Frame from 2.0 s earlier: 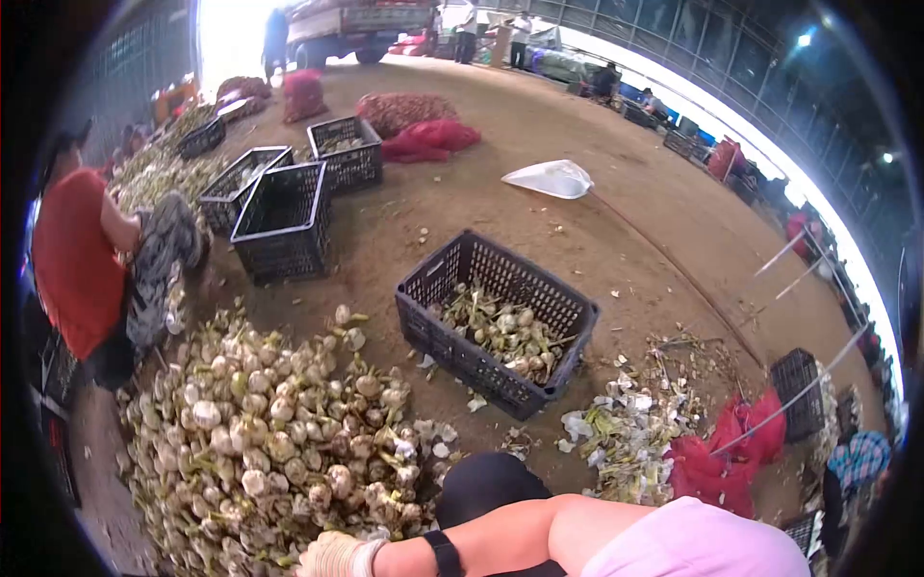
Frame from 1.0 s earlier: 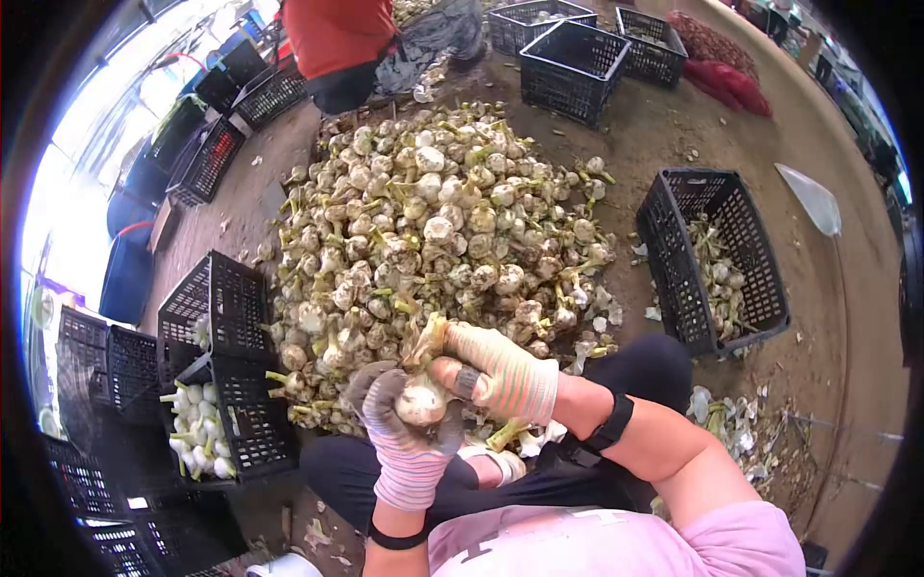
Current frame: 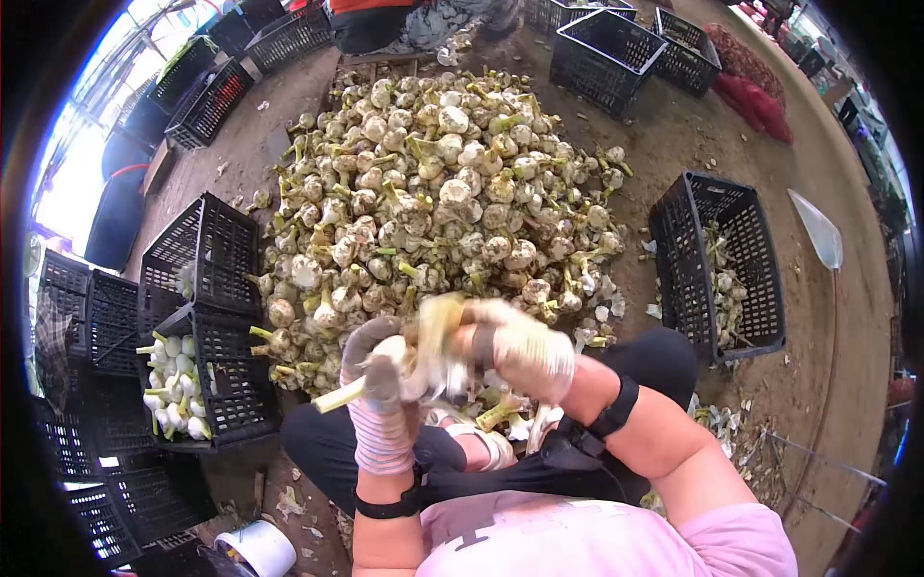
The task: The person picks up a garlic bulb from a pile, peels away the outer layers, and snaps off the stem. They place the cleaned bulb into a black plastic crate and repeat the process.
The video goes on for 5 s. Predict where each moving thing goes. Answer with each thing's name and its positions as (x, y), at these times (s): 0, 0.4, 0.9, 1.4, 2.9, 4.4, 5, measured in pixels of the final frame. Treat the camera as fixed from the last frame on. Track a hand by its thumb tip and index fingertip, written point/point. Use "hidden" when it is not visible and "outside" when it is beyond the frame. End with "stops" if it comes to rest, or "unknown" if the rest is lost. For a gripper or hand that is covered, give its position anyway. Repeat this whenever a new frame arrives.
garlic bulb: (390, 364) (360, 392) (416, 397) (391, 415) (378, 386) (364, 400) (415, 412)
left hand: (393, 360)/(385, 324) (286, 394)/(340, 321) (395, 369)/(397, 320) (363, 396)/(348, 318) (335, 382)/(370, 339) (281, 387)/(350, 342) (401, 416)/(422, 357)
right hand: (454, 339)/(427, 331) (460, 352)/(425, 325) (453, 413)/(442, 393) (430, 369)/(422, 339) (422, 399)/(429, 370) (427, 405)/(439, 403) (432, 420)/(450, 410)

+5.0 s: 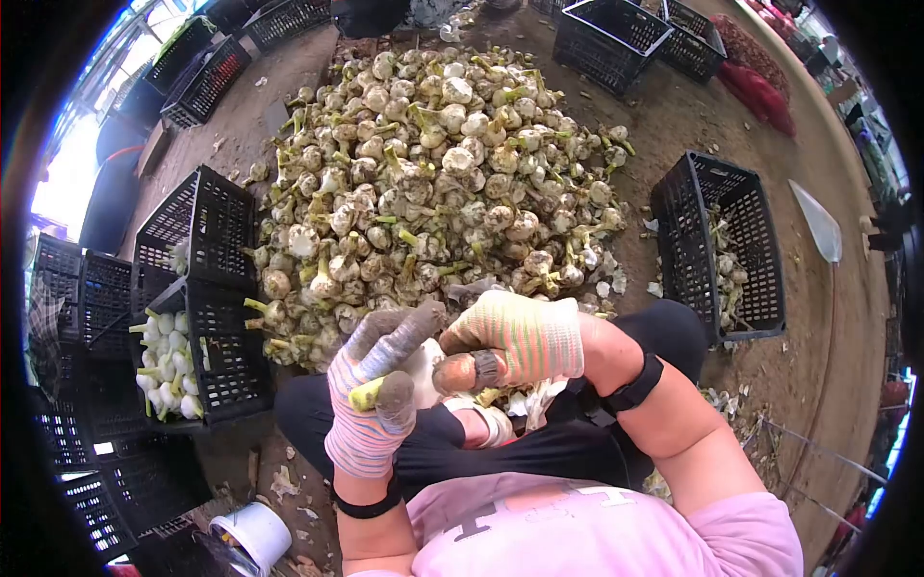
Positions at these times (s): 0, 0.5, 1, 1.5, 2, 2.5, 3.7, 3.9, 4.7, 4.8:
garlic bulb: (422, 372) (378, 372) (384, 360) (388, 345) (388, 352) (407, 345) (371, 358) (393, 335) (386, 375) (385, 357)
left hand: (408, 372)/(430, 311) (284, 362)/(376, 297) (314, 326)/(375, 282) (331, 338)/(368, 274) (312, 343)/(361, 282) (452, 359)/(405, 309) (352, 357)/(384, 300) (334, 329)/(382, 284) (346, 360)/(340, 300) (335, 353)/(344, 302)
right hand: (439, 382)/(456, 373) (448, 392)/(483, 406) (440, 371)/(408, 339) (429, 344)/(415, 289) (417, 359)/(419, 365) (418, 353)/(426, 324) (437, 329)/(412, 324) (446, 309)/(421, 309) (416, 365)/(402, 333) (419, 346)/(409, 327)

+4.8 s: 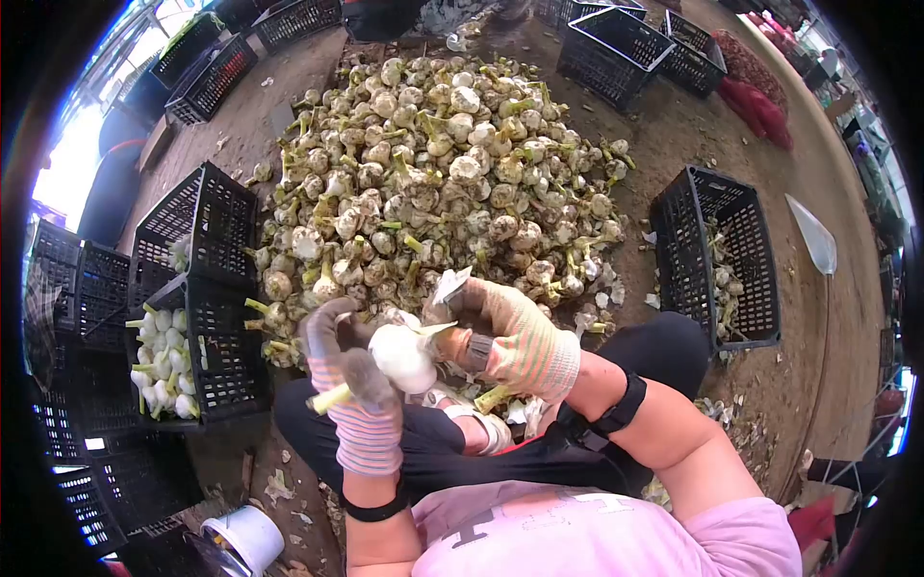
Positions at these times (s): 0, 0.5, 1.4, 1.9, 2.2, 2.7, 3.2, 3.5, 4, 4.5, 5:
garlic bulb: (403, 358) (396, 352) (394, 347) (388, 345) (389, 348) (373, 363) (403, 367) (407, 371) (410, 373) (382, 362) (395, 364)
left hand: (356, 351)/(358, 303) (360, 359)/(372, 310) (362, 342)/(350, 293) (348, 348)/(334, 299) (347, 357)/(330, 303) (312, 334)/(351, 292) (362, 358)/(356, 298) (375, 361)/(364, 302) (367, 352)/(361, 298) (342, 351)/(328, 300) (328, 365)/(326, 304)
right hand: (438, 347)/(426, 328) (477, 277)/(445, 269) (423, 351)/(419, 316) (424, 346)/(414, 303) (430, 336)/(420, 310) (442, 316)/(428, 312) (464, 387)/(440, 358) (463, 395)/(441, 371) (469, 386)/(447, 373) (415, 374)/(407, 327) (433, 313)/(426, 309)

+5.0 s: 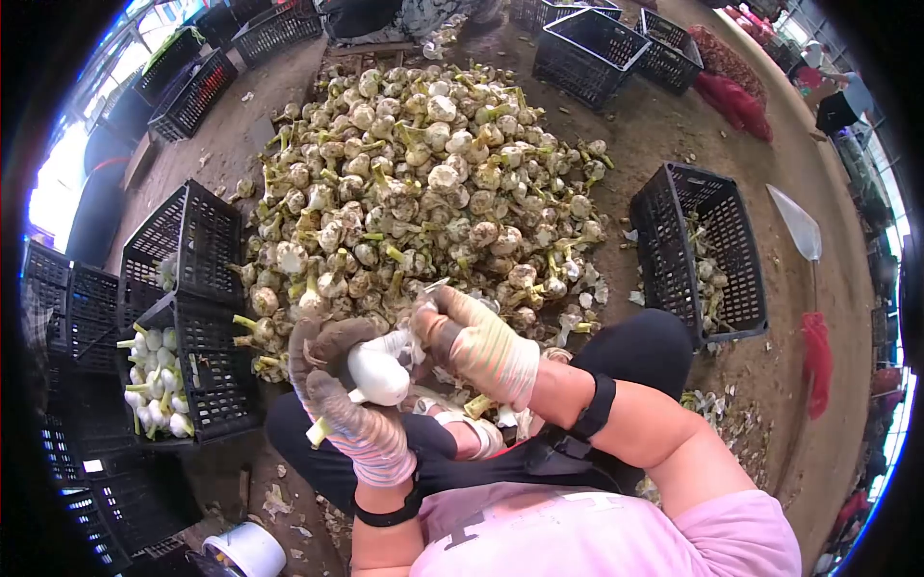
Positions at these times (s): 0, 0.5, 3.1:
garlic bulb: (380, 372) (384, 350) hidden
left hand: (315, 376)/(311, 317) (368, 343)/(367, 313) unknown
right hand: (415, 321)/(408, 318) (417, 297)/(402, 289) unknown

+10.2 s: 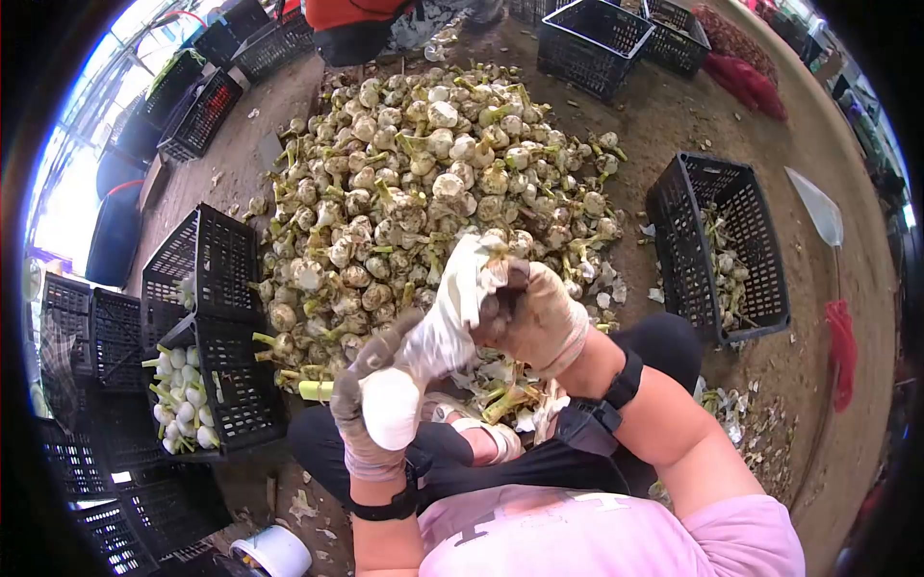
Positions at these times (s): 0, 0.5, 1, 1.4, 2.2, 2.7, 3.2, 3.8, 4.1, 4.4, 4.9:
garlic bulb: (390, 405) (290, 368) hidden hidden hidden hidden hidden hidden hidden hidden hidden
garlic bulb: hidden hidden hidden hidden (414, 370) (404, 382) (393, 336) (362, 372) (378, 362) (412, 358) (415, 385)
left hand: (328, 376)/(389, 329) (259, 374)/(281, 342) (243, 297)/(228, 283) (359, 254)/(337, 231) (451, 378)/(398, 320) (377, 391)/(384, 348) (332, 343)/(373, 307) (312, 366)/(333, 315) (313, 359)/(354, 309) (367, 354)/(396, 309) (330, 346)/(403, 326)
right hand: (488, 290)/(461, 289) (462, 389)/(444, 359) (472, 415)/(448, 396) (455, 390)/(444, 369) (430, 325)/(429, 344) (443, 369)/(421, 355) (438, 344)/(417, 325) (480, 318)/(459, 290) (447, 375)/(434, 340) (463, 380)/(446, 355) (439, 385)/(453, 390)

